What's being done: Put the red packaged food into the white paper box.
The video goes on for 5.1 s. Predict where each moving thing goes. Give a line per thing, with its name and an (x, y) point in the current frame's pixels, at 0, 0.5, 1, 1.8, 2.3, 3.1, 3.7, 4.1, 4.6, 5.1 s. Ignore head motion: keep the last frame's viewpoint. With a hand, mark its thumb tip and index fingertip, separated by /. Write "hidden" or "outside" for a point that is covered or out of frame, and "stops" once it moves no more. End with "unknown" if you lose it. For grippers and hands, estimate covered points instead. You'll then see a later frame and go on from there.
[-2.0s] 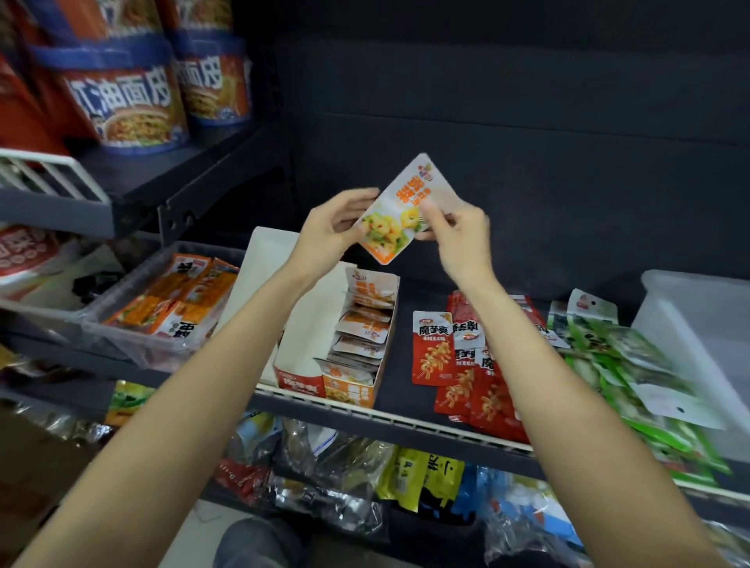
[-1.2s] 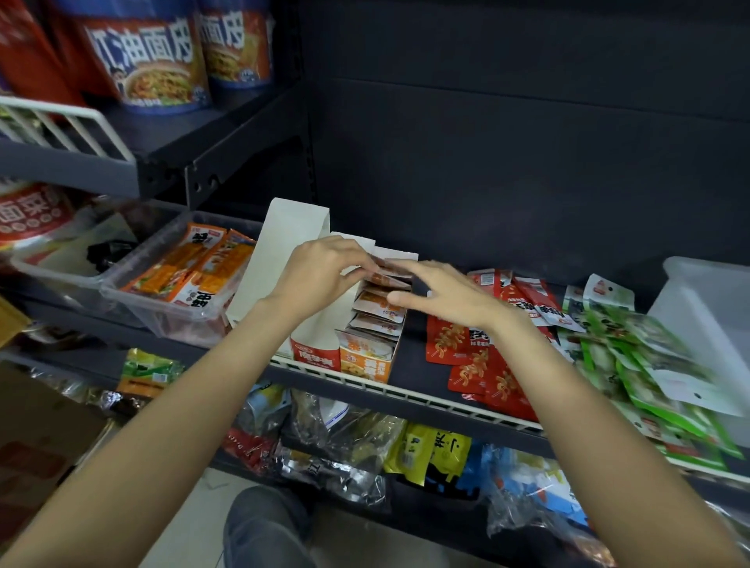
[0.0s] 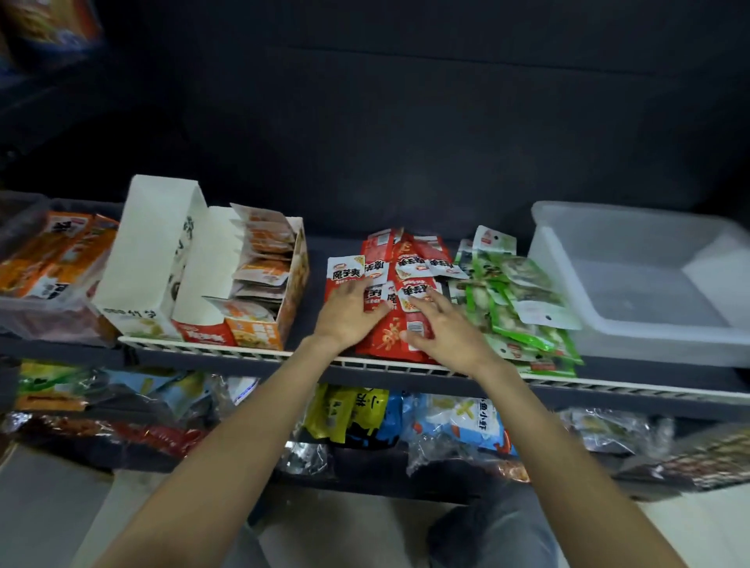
red and white snack packet: (345, 276) (351, 293) (338, 276) (242, 242) (154, 261) (186, 309) (176, 321) hidden hidden hidden
red and white snack packet: hidden hidden (386, 249) (382, 240) (312, 212) (198, 213) (160, 302) hidden hidden hidden
left hand: (392, 303)/(370, 276) (367, 313)/(319, 270) (334, 282)/(327, 272) (259, 257)/(239, 230) (164, 269)/(156, 243) (174, 308)/(173, 286) (150, 307)/(150, 293) (222, 296)/(238, 277) (397, 277)/(380, 252) (393, 276)/(383, 255)
right hand: (398, 332)/(408, 293) (378, 273)/(369, 244) (369, 275)/(374, 270) (420, 218)/(417, 226) (362, 208)/(350, 202) (233, 185)/(232, 185) (153, 276)/(175, 305) (349, 265)/(338, 259) (426, 272)/(429, 256) (417, 277)/(427, 253)

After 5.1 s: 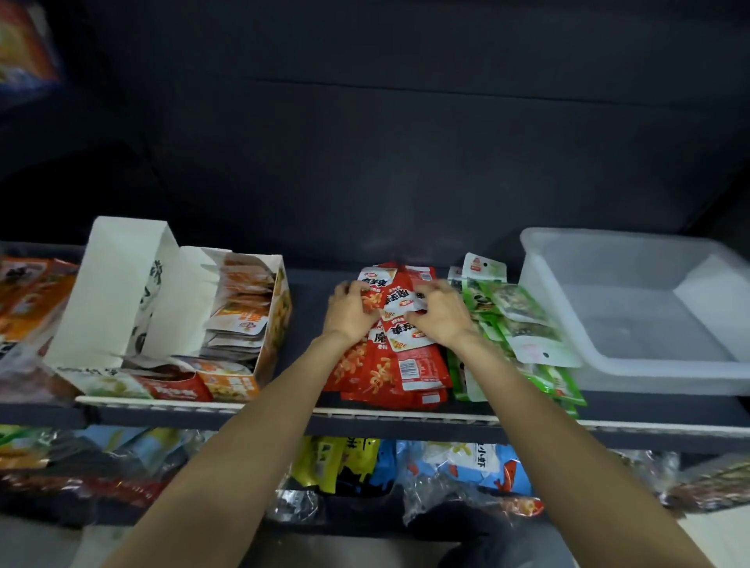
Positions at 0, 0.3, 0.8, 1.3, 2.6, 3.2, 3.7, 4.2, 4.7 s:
red and white snack packet: (374, 288) (375, 293) (360, 281) (151, 235) (137, 376) hidden hidden hidden hidden
red and white snack packet: (414, 282) (410, 288) (413, 268) (387, 280) (133, 332) (136, 375) hidden hidden hidden
red and white snack packet: hidden hidden (404, 328) (404, 328) (404, 328) (404, 328) (404, 328) (392, 337) (369, 317)
red and white snack packet: hidden hidden (389, 294) (389, 294) (389, 294) (389, 294) (389, 294) (394, 288) (448, 280)
left hand: (381, 310)/(370, 288) (386, 313)/(361, 273) (360, 282)/(339, 250) (149, 249)/(106, 208) (125, 382)/(136, 368) (121, 380)/(123, 352) (396, 354)/(366, 323) (408, 340)/(373, 324) (352, 317)/(346, 312)
right hand: (406, 312)/(415, 285) (408, 313)/(409, 283) (436, 262)/(430, 269) (416, 283)/(419, 271) (128, 295)/(141, 315) (165, 317)/(154, 313) (403, 297)/(404, 293) (395, 307)/(414, 306) (468, 281)/(471, 284)

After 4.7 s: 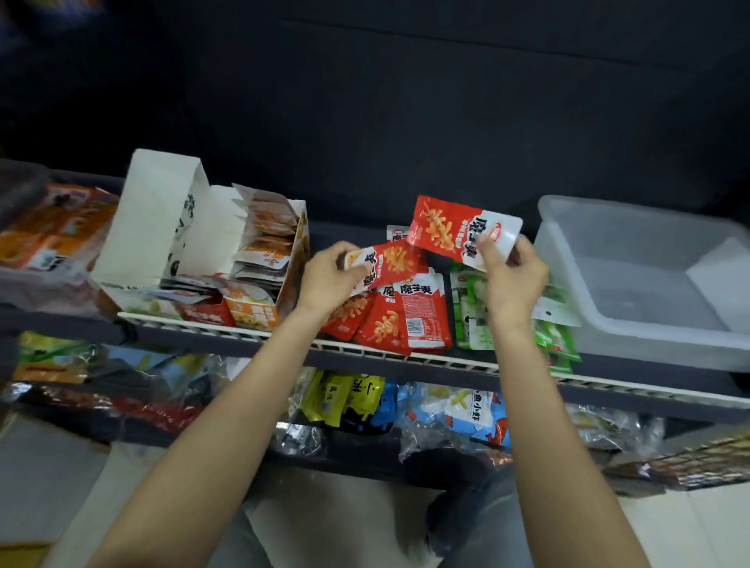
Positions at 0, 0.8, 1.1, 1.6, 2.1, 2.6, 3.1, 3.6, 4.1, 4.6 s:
red and white snack packet: (384, 263) (162, 269) (157, 259) hidden hidden hidden hidden hidden hidden hidden
red and white snack packet: (463, 232) (298, 209) (202, 188) (176, 248) hidden hidden hidden hidden hidden hidden
red and white snack packet: hidden (314, 318) (314, 318) (314, 318) (314, 318) (361, 290) (325, 227) (164, 216) (181, 283) hidden
red and white snack packet: hidden hidden hidden hidden (340, 338) (393, 311) (414, 228) (254, 178) (93, 198) (100, 256)
left hand: (368, 263)/(363, 258) (146, 259)/(153, 249) (141, 242)/(142, 241) (179, 286)/(193, 275) (255, 261)/(271, 265) (367, 309)/(348, 275) (315, 241)/(295, 186) (152, 216)/(150, 195) (168, 270)/(179, 263) (164, 278)/(175, 269)
right hand: (481, 235)/(484, 237) (335, 215)/(340, 201) (236, 177)/(246, 172) (170, 218)/(181, 228) (353, 247)/(343, 243) (402, 306)/(421, 292) (435, 245)/(441, 229) (318, 202)/(321, 177) (187, 197)/(187, 186) (156, 238)/(160, 236)

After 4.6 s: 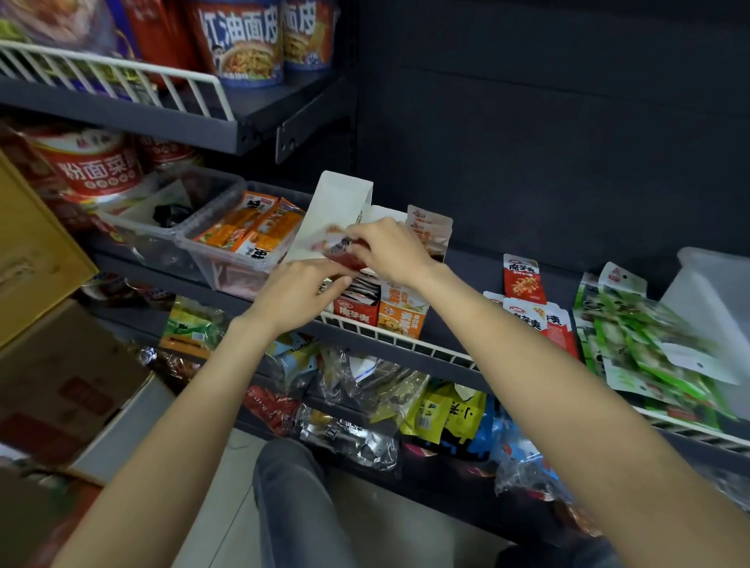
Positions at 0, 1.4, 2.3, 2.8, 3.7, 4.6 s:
red and white snack packet: (525, 314) (515, 333) (414, 201) (373, 242) (366, 260) hidden
red and white snack packet: (523, 280) (528, 275) (535, 242) (478, 201) (369, 204) hidden
left hand: (349, 276)/(350, 270) (533, 342)/(501, 307) (416, 209)/(405, 182) (371, 240)/(366, 233) (361, 302)/(362, 276) (431, 279)/(424, 284)
right hand: (348, 242)/(346, 241) (524, 278)/(526, 270) (526, 256)/(568, 214) (479, 209)/(515, 187) (381, 213)/(389, 187) (497, 283)/(488, 267)

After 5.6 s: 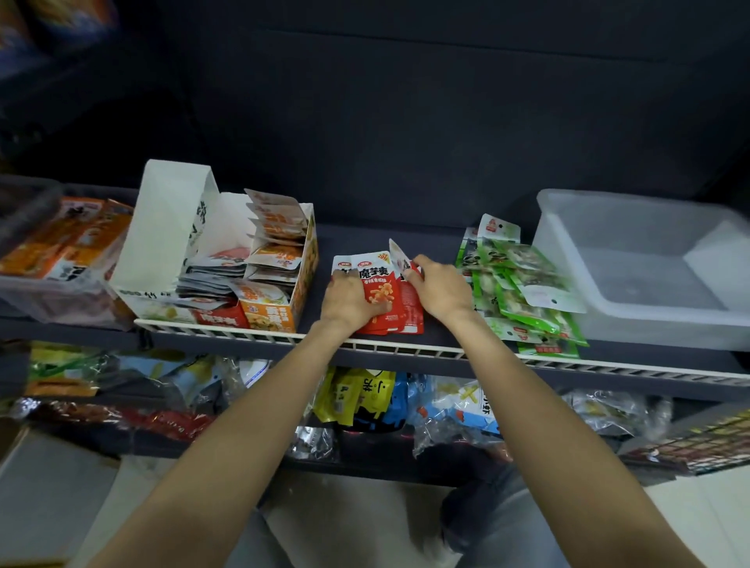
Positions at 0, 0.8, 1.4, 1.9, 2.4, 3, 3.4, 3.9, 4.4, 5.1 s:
red and white snack packet: (377, 290) (274, 187) (196, 211) (220, 251) hidden hidden hidden hidden hidden hidden
red and white snack packet: (404, 267) (409, 250) (326, 219) (297, 175) (176, 196) (160, 226) (218, 242) hidden hidden hidden
red and white snack packet: hidden (356, 297) (356, 297) (356, 297) hidden hidden hidden hidden (368, 293) (309, 218)
red and white snack packet: hidden (317, 293) (317, 293) (317, 293) (317, 293) (317, 293) (317, 293) (317, 293) (317, 293) (350, 299)
left hand: (392, 303)/(358, 275) (255, 204)/(245, 187) (191, 213)/(189, 195) (211, 261)/(214, 247) (181, 249)/(182, 248) (140, 233)/(116, 208) (187, 247)/(207, 232) (377, 290)/(369, 256) (375, 313)/(335, 262) (317, 244)/(296, 210)
right hand: (410, 266)/(414, 267) (419, 240)/(430, 224) (334, 206)/(350, 193) (305, 174)/(319, 159) (184, 191)/(185, 184) (172, 205)/(181, 207) (233, 231)/(230, 215) (374, 310)/(390, 283) (397, 283)/(390, 269) (337, 294)/(363, 271)

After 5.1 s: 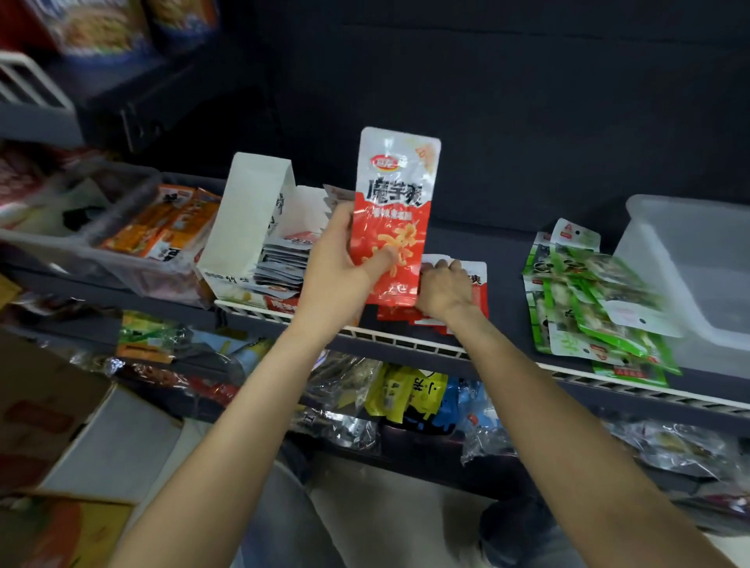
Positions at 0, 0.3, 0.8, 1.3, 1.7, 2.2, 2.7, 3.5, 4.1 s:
red and white snack packet: (393, 217) (352, 214) (268, 170) (293, 218) (296, 240) hidden hidden hidden hidden
red and white snack packet: (417, 299) (414, 293) (428, 259) (357, 125) (251, 139) (266, 221) hidden hidden hidden
red and white snack packet: hidden hidden (408, 307) (408, 307) (408, 307) (408, 307) (408, 307) (433, 282) (445, 259)
red and white snack packet: hidden hidden (399, 299) (399, 299) (399, 299) (399, 299) (399, 299) (481, 301) (499, 278)
left hand: (397, 243)/(380, 209) (355, 235)/(338, 202) (269, 182)/(261, 164) (282, 205)/(286, 201) (276, 244)/(283, 232) (270, 241)/(277, 234) (393, 260)/(406, 242) (434, 317)/(403, 255) (432, 281)/(438, 250)
right hand: (400, 291)/(427, 270) (419, 297)/(438, 271) (445, 247)/(449, 241) (411, 134)/(459, 99) (307, 139)/(316, 119) (300, 212)/(310, 214) (441, 258)/(431, 253) (461, 305)/(482, 286) (482, 283)/(486, 259)

